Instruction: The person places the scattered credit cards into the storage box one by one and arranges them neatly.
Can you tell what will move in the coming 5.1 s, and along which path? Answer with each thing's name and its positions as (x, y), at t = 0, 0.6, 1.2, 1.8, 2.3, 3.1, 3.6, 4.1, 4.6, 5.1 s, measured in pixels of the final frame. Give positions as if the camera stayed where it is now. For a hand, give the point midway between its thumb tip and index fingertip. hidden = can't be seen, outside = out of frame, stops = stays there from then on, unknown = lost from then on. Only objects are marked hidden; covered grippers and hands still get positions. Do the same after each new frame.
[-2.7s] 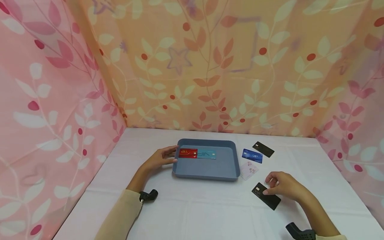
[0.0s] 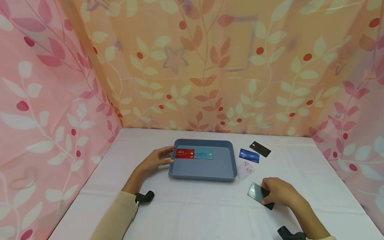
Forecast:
black credit card: (261, 196) (262, 196) (261, 195) (258, 188) (256, 179) (248, 167) (241, 161) (233, 155) (227, 152) (224, 151)
right hand: (262, 198) (263, 198) (266, 194) (262, 186) (261, 177) (252, 164) (245, 157) (237, 150) (231, 147) (226, 147)

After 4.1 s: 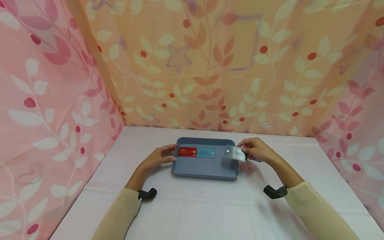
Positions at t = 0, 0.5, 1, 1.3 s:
black credit card: (236, 153) (230, 151) (226, 150) (223, 150)
right hand: (240, 149) (233, 146) (228, 145) (225, 146)

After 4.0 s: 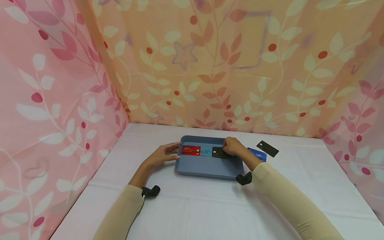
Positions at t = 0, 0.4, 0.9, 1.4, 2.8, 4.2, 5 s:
right hand: (224, 149) (224, 149) (225, 149) (225, 148) (248, 154) (255, 168) (253, 172)

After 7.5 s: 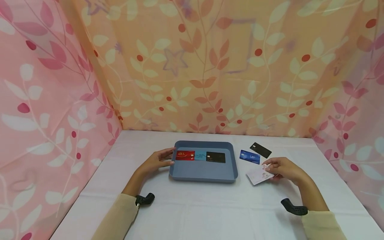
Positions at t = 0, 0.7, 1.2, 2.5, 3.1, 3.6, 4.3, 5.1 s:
pale pink patterned card: (260, 175) (267, 165) (263, 159) (251, 160) (243, 160) (236, 162) (229, 164) (220, 164)
right hand: (265, 169) (274, 162) (273, 155) (260, 157) (253, 158) (245, 159) (238, 160) (228, 160)

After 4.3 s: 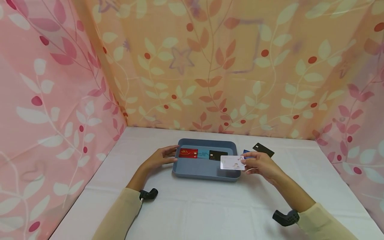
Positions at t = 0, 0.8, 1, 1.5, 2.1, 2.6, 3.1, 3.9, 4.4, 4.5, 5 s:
pale pink patterned card: (232, 163) (223, 163) (221, 163) (216, 162) (210, 161) (205, 160) (199, 160) (193, 162) (189, 162) stops
right hand: (241, 159) (231, 159) (229, 159) (224, 159) (218, 158) (212, 157) (206, 157) (199, 159) (195, 159) stops

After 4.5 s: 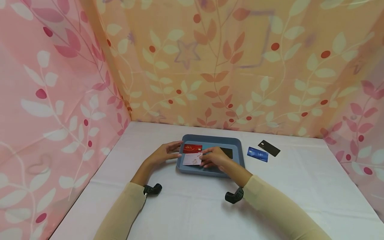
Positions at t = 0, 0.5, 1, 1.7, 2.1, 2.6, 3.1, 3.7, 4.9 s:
right hand: (199, 156) (199, 158) (198, 157) (198, 157) (199, 157) (202, 154) (208, 154) (221, 152) (251, 139)

